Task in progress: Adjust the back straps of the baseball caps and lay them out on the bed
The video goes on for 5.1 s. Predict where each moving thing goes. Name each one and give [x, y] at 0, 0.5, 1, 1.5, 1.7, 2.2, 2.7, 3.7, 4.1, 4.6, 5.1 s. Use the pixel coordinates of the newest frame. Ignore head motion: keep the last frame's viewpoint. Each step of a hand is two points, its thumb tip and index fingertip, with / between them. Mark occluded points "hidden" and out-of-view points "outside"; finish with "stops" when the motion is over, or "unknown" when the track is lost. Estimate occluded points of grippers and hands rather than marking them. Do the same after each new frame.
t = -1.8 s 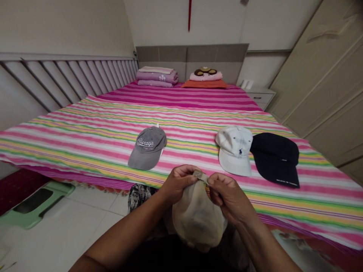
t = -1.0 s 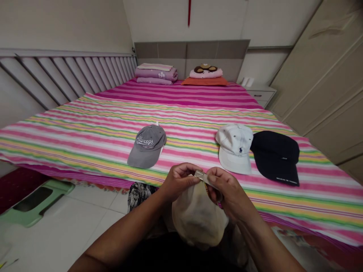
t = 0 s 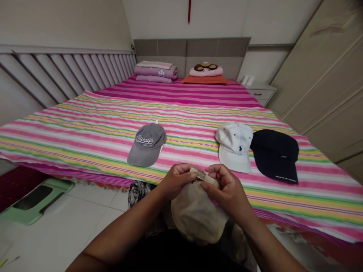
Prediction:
left hand: [197, 175]/[200, 173] [196, 173]/[192, 176] [200, 177]/[195, 180] [191, 170]/[189, 175] [195, 175]/[192, 177] [197, 194]/[196, 180] [199, 190]/[198, 180] [201, 186]/[201, 175] [194, 176]/[193, 176] [196, 182]/[192, 183] [198, 180]/[196, 180]
right hand: [201, 182]/[205, 174] [203, 184]/[205, 182] [205, 179]/[202, 173] [211, 181]/[214, 188] [204, 186]/[204, 181] [203, 185]/[204, 184] [204, 181]/[207, 185] [201, 177]/[206, 179] [198, 184]/[199, 182] [198, 187]/[194, 183] [199, 188]/[195, 184]

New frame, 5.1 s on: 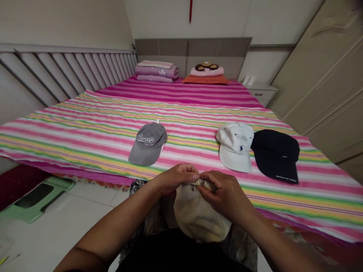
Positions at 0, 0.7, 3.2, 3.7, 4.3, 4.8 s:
beige baseball cap: [201, 212] [202, 214] hidden [203, 181] [197, 145] [201, 133]
right hand: [200, 187]/[197, 183] [205, 177]/[210, 175] unknown

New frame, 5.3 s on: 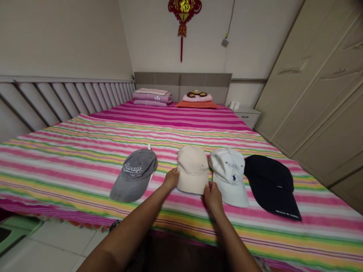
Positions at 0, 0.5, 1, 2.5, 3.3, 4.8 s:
gray 'Always' baseball cap: [134, 175] [134, 175] [134, 175] [131, 171] [183, 241] outside
left hand: [180, 173]/[183, 170] [175, 183]/[175, 183] [122, 198]/[122, 203] [129, 201]/[127, 191] [154, 212]/[167, 212] [169, 220]/[172, 215]
right hand: [205, 185]/[205, 182] [205, 190]/[206, 191] [204, 194]/[204, 198] [190, 196]/[187, 202] [209, 205]/[199, 210] [228, 232]/[219, 232]

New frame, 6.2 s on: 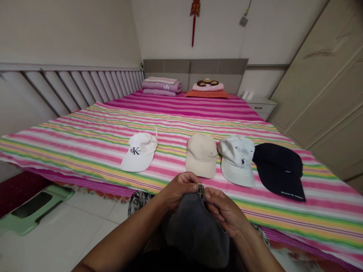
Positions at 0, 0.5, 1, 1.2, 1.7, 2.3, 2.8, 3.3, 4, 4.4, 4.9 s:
gray 'Always' baseball cap: [196, 227] [197, 227] [197, 229] [197, 228] [196, 227] [195, 224] [195, 223] [201, 216] [195, 220] stops
left hand: [199, 187]/[198, 185] [200, 187]/[199, 185] [201, 190]/[199, 188] [200, 189]/[199, 187] [200, 191]/[196, 186] [197, 189]/[194, 191] [190, 190]/[187, 190] [201, 195]/[198, 187] stops
right hand: [203, 191]/[209, 201] [204, 190]/[204, 195] [204, 190]/[204, 194] [205, 189]/[206, 192] [201, 194]/[204, 186] [202, 197]/[201, 193] [197, 196]/[198, 197] [200, 183]/[202, 187] [204, 188]/[209, 191] [205, 189]/[211, 189] [201, 188]/[203, 190]

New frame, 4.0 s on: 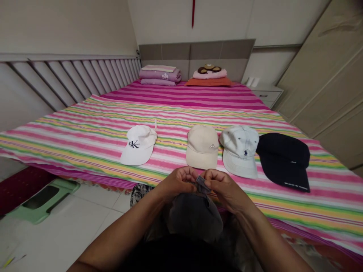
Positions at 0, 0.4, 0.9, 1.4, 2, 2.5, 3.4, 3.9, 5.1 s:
left hand: [199, 190]/[197, 180] [200, 189]/[199, 180] [200, 190]/[199, 182] [200, 194]/[202, 183] [204, 191]/[202, 180] [201, 188]/[199, 177] [199, 186]/[196, 179] [199, 184]/[197, 183] [199, 188]/[195, 188]
right hand: [204, 182]/[210, 185] [206, 183]/[212, 183] [201, 182]/[204, 184] [200, 184]/[207, 185] [204, 184]/[205, 181] [202, 181]/[204, 175] [199, 188]/[196, 182] [202, 187]/[197, 179] [202, 188]/[199, 179]

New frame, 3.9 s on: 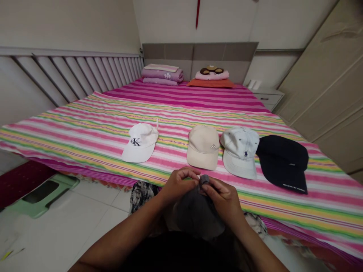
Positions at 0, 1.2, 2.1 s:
left hand: [200, 182]/[198, 181] [201, 186]/[197, 185] [197, 186]/[190, 186]

